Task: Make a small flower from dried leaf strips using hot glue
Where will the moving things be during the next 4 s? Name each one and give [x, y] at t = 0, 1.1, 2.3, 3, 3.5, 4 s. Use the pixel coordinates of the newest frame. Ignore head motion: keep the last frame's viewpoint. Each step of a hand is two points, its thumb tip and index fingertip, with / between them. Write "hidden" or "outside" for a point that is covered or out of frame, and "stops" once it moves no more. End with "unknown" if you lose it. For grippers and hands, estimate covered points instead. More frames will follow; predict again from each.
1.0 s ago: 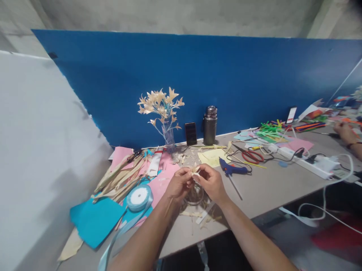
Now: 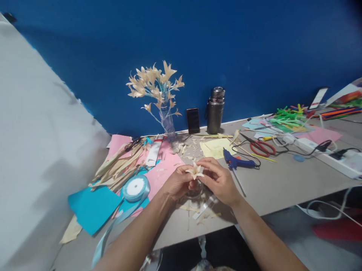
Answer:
small dried-leaf flower: [196, 172] [202, 175] [182, 161] [184, 160] [184, 159] [191, 160]
left hand: [197, 176]/[195, 178] [201, 176]/[199, 176] [186, 164]/[184, 167] [184, 161]/[182, 168] [184, 159]/[185, 169] [183, 159]/[183, 160]
right hand: [201, 175]/[197, 167] [213, 172]/[207, 176] [192, 162]/[192, 166] [194, 165]/[194, 169] [193, 159]/[194, 163] [193, 161]/[196, 167]

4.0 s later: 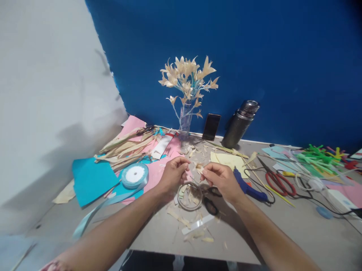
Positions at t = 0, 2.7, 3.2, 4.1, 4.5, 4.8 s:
small dried-leaf flower: [200, 170] hidden hidden [183, 164] [204, 169] [198, 171]
small dried-leaf flower: hidden [154, 135] [147, 129] [173, 165] [169, 164] [172, 171]
left hand: [191, 164]/[191, 165] [154, 138]/[148, 139] [152, 134]/[144, 134] [179, 160]/[169, 165] [182, 163]/[170, 168] [184, 170]/[173, 174]

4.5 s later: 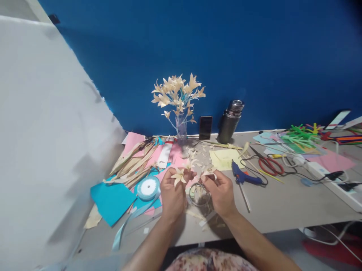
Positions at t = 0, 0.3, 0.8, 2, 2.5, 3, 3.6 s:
small dried-leaf flower: [208, 174] [204, 177] [199, 181] [156, 147] [158, 150] [156, 151] hidden
small dried-leaf flower: [179, 177] [183, 182] [183, 188] [151, 146] [154, 148] [153, 153] hidden
left hand: [190, 174]/[181, 180] [193, 179]/[184, 184] [195, 183]/[185, 186] [156, 152]/[154, 151] [154, 153]/[155, 155] [149, 149]/[152, 151] [198, 210]/[192, 229]
right hand: [201, 177]/[202, 184] [202, 181]/[201, 185] [202, 185]/[198, 186] [214, 212]/[211, 213] [215, 210]/[211, 210] [215, 210]/[211, 212] [223, 206]/[226, 219]

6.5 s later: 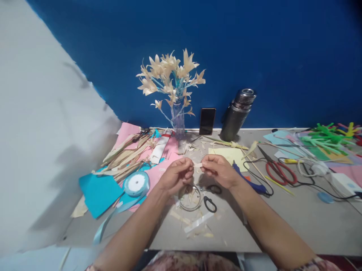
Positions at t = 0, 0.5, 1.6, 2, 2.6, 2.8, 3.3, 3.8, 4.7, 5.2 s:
thin roll of tape: [189, 197] [189, 197] [190, 196] [189, 175] [195, 167] [196, 178] [198, 171] [188, 199] stops
small dried leaf piece: [197, 166] [196, 172] [211, 161] hidden hidden hidden hidden hidden hidden hidden
long green leaf: [228, 144] [228, 144] [228, 144] [228, 144] [228, 144] [228, 144] [228, 144] [228, 144] [219, 142] [223, 139]
left hand: [192, 162]/[191, 167] [197, 171]/[193, 175] [191, 186]/[192, 187] [187, 170]/[182, 165] [177, 162]/[175, 163] [169, 158]/[168, 156] [177, 168]/[179, 169] [175, 163]/[178, 160] [179, 167]/[182, 169] [208, 148]/[213, 149]
right hand: [201, 163]/[204, 168] [197, 172]/[199, 175] [210, 163]/[214, 165] [202, 170]/[203, 172] [204, 167]/[204, 171] [202, 173]/[202, 178] [205, 170]/[206, 174] [196, 183]/[198, 183] [227, 145]/[229, 145] [231, 143]/[229, 141]

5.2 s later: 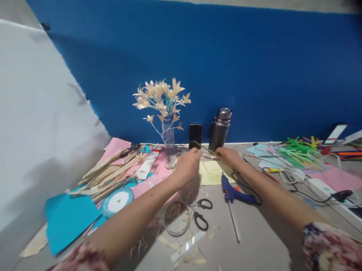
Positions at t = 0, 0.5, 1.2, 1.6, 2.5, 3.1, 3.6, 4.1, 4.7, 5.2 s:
long green leaf: [210, 151] [213, 147] [192, 164] [192, 162] [198, 164] [198, 166] [193, 161] [258, 141] [243, 163] [234, 167]
thin leaf strip: hidden hidden hidden hidden hidden hidden hidden [183, 163] [186, 171] [187, 178]
left hand: [196, 159]/[201, 160] [197, 142]/[197, 144] [192, 165]/[184, 168] [196, 166]/[189, 172] [197, 169]/[196, 171] [193, 172]/[194, 176] [189, 171]/[191, 175] [182, 161]/[182, 163] [187, 170]/[182, 176] [181, 170]/[182, 172]
right hand: [218, 156]/[217, 155] [225, 155]/[224, 156] [191, 179]/[198, 177] [193, 166]/[198, 174] [201, 166]/[202, 170] [199, 169]/[200, 175] [199, 173]/[202, 181] [256, 138]/[253, 149] [240, 146]/[239, 151] [196, 181]/[198, 188]

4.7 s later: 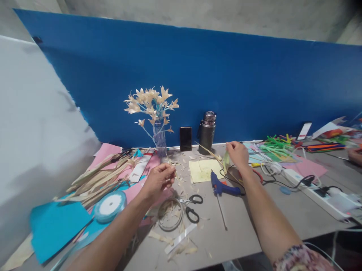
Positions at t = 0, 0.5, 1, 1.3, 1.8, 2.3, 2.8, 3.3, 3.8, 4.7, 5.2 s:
long green leaf: [227, 159] [219, 162] stops
thin leaf strip: [176, 168] [177, 175] [164, 166] [174, 179] [180, 178] [178, 174] [176, 173] [180, 176] [182, 178] stops
left hand: [177, 167]/[172, 173] [171, 167]/[173, 170] [161, 164]/[162, 168] [174, 174]/[171, 182] [170, 176]/[180, 169] [174, 176]/[177, 171] [169, 171]/[170, 177] [179, 175]/[178, 184] [180, 183]/[183, 186] [175, 178]/[179, 181] [177, 178]/[179, 178]
right hand: [225, 144]/[225, 149] [186, 177]/[187, 183] [196, 163]/[200, 160] [173, 188]/[175, 186] [180, 177]/[180, 186] [183, 174]/[183, 178] [182, 175]/[183, 179] [179, 174]/[182, 176] [179, 180]/[179, 184] [180, 183]/[181, 184] [179, 185]/[180, 185]

